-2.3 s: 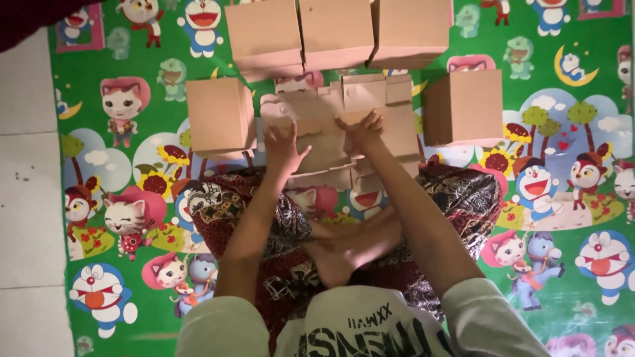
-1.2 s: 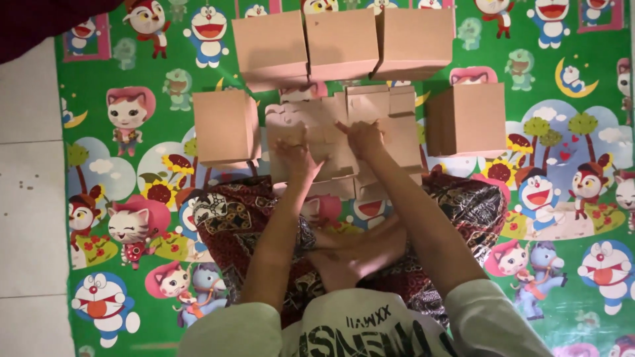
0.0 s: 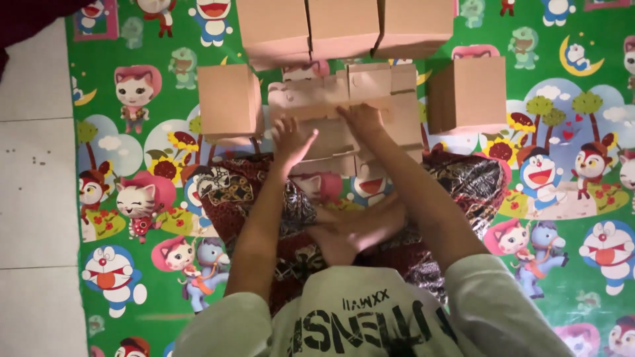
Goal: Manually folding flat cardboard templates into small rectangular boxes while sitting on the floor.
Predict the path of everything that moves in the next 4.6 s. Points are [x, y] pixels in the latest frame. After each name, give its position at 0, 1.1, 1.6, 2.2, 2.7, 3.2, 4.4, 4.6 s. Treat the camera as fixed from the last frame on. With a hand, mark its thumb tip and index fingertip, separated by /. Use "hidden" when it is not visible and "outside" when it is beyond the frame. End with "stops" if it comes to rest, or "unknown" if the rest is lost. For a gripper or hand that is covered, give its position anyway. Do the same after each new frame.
left hand: [318, 130]/[293, 117] [412, 132]/[415, 122] [383, 150]/[381, 147] [370, 159]/[373, 153] [371, 161]/[380, 154] [409, 164]/[427, 159] [354, 202]/[349, 198] [353, 209]/[350, 205]
right hand: [344, 115]/[342, 110] [395, 164]/[392, 168] [389, 159]/[392, 164] [375, 162]/[378, 168] [377, 166]/[384, 164] [418, 172]/[424, 161] [353, 190]/[361, 191] [367, 186]/[371, 183]

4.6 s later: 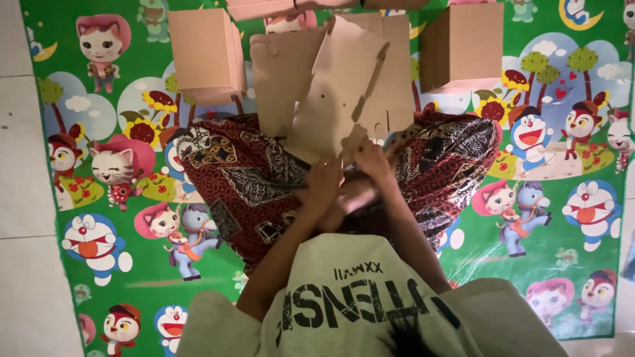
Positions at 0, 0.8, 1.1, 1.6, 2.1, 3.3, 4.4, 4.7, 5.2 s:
brown cardboard box template: [337, 91] [324, 84] [322, 81] [328, 79] [328, 78] [336, 101] [342, 98] [340, 104] [338, 96]
left hand: [341, 175]/[338, 170] [336, 150]/[330, 149] [346, 140]/[341, 135] [352, 143]/[347, 135] [350, 125]/[343, 140] [364, 123]/[362, 122] [347, 152]/[346, 151] [350, 157]/[350, 159] [298, 111]/[286, 100]
right hand: [356, 151]/[360, 148] [357, 144]/[361, 136] [349, 142]/[351, 142] [350, 144]/[352, 142] [349, 146]/[354, 141] [364, 122]/[367, 126] [359, 121]/[371, 111] [356, 123]/[369, 116] [367, 107]/[371, 107]

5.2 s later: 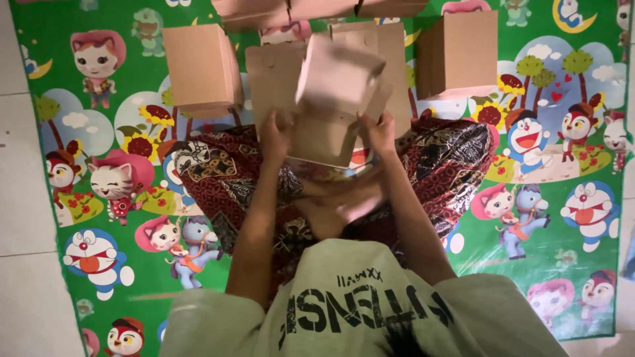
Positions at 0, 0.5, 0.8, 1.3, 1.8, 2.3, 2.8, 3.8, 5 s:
brown cardboard box template: [330, 105] [331, 109] [320, 99] [316, 98] [317, 105] [331, 105] [328, 105] [324, 108] [316, 109]
left hand: [291, 121]/[278, 111] [302, 129]/[300, 125] [306, 148]/[304, 139] [291, 139]/[306, 125] [332, 137]/[328, 131] [342, 139]/[344, 133] [340, 133]/[344, 125] [342, 135]/[342, 129] [351, 140]/[348, 118]
right hand: [360, 115]/[364, 115] [353, 96]/[378, 71] [330, 153]/[329, 147] [329, 153]/[339, 161] [375, 113]/[392, 129] [364, 135]/[363, 134] [354, 136]/[354, 135] [351, 131]/[355, 131] [360, 122]/[358, 125]

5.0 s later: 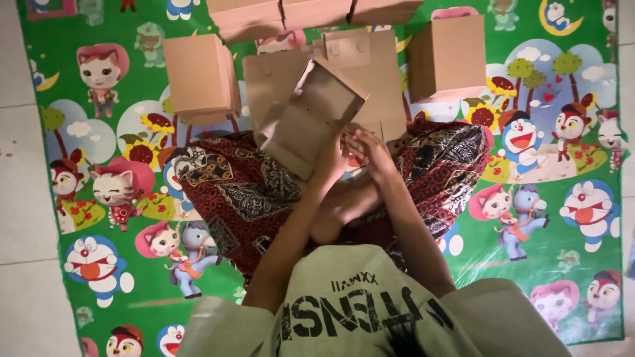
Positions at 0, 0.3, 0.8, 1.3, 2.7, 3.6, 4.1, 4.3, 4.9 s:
brown cardboard box template: [314, 117] [312, 115] [326, 100] [324, 103] [330, 98] [340, 96] [341, 102] [341, 107] [340, 84]
left hand: [348, 148]/[345, 126] [348, 149]/[345, 124] [345, 155]/[350, 127] [357, 163]/[366, 152] [326, 154]/[322, 149] [330, 158]/[337, 148] [325, 156]/[323, 155] [321, 158]/[320, 157] [336, 127]/[327, 155]
right hand: [357, 130]/[355, 133] [357, 129]/[355, 129] [358, 132]/[358, 125] [359, 133]/[363, 134] [328, 156]/[332, 154] [329, 151]/[340, 151] [328, 156]/[336, 151] [326, 161]/[332, 155] [369, 136]/[359, 136]

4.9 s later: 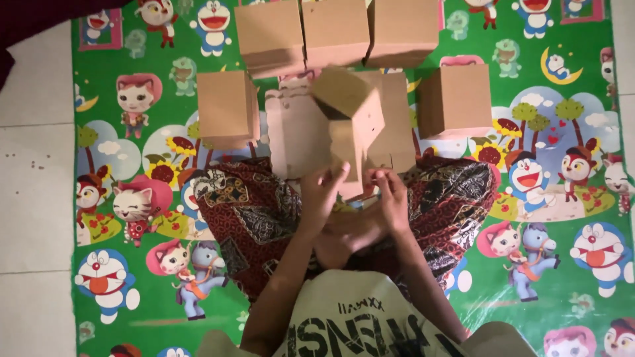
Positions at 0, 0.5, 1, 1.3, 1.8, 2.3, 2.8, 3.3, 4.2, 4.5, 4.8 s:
brown cardboard box template: [352, 124] [340, 160] [331, 166] [329, 164] [323, 174] [326, 172] [319, 170] [327, 153] [332, 129] [337, 141] [337, 128]
left hand: [348, 164]/[337, 190] [314, 154]/[316, 154] [359, 168]/[353, 166] [350, 164]/[347, 164] [353, 173]/[353, 171] [355, 174]/[350, 170] [351, 173]/[345, 169] [357, 153]/[352, 158] [365, 145]/[362, 144] [316, 137]/[319, 140] [304, 149]/[295, 139]
right hand: [378, 173]/[368, 173] [369, 194]/[383, 165] [357, 178]/[370, 147] [368, 163]/[371, 156] [362, 171]/[364, 164] [356, 173]/[358, 169] [354, 176]/[358, 172] [350, 161]/[361, 155] [362, 148]/[375, 134] [367, 148]/[382, 130] [350, 151]/[357, 144]

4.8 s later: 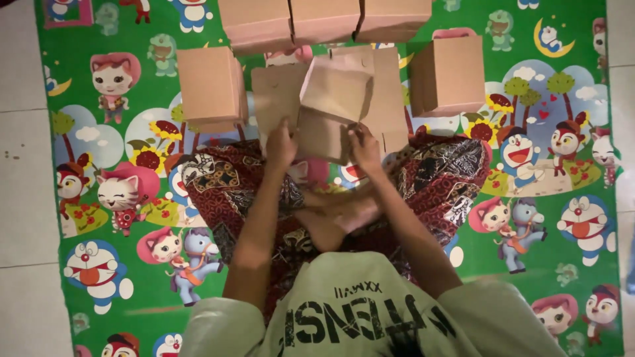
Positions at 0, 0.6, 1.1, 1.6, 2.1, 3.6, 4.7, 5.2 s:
brown cardboard box template: [330, 107] [322, 116] [329, 111] [331, 119] [332, 120] [329, 152] [328, 153] [333, 152]
left hand: [297, 131]/[287, 120] [300, 136]/[295, 135] [304, 157]/[298, 133] [298, 101]/[288, 98] [298, 132]/[291, 99] [307, 156]/[294, 155] [311, 163]/[301, 157] [309, 161]/[302, 158]
right hand: [344, 131]/[351, 124] [339, 140]/[352, 139] [370, 154]/[371, 147] [359, 91]/[361, 84] [368, 127]/[364, 102] [359, 153]/[366, 144] [356, 160]/[360, 150] [358, 159]/[363, 153]

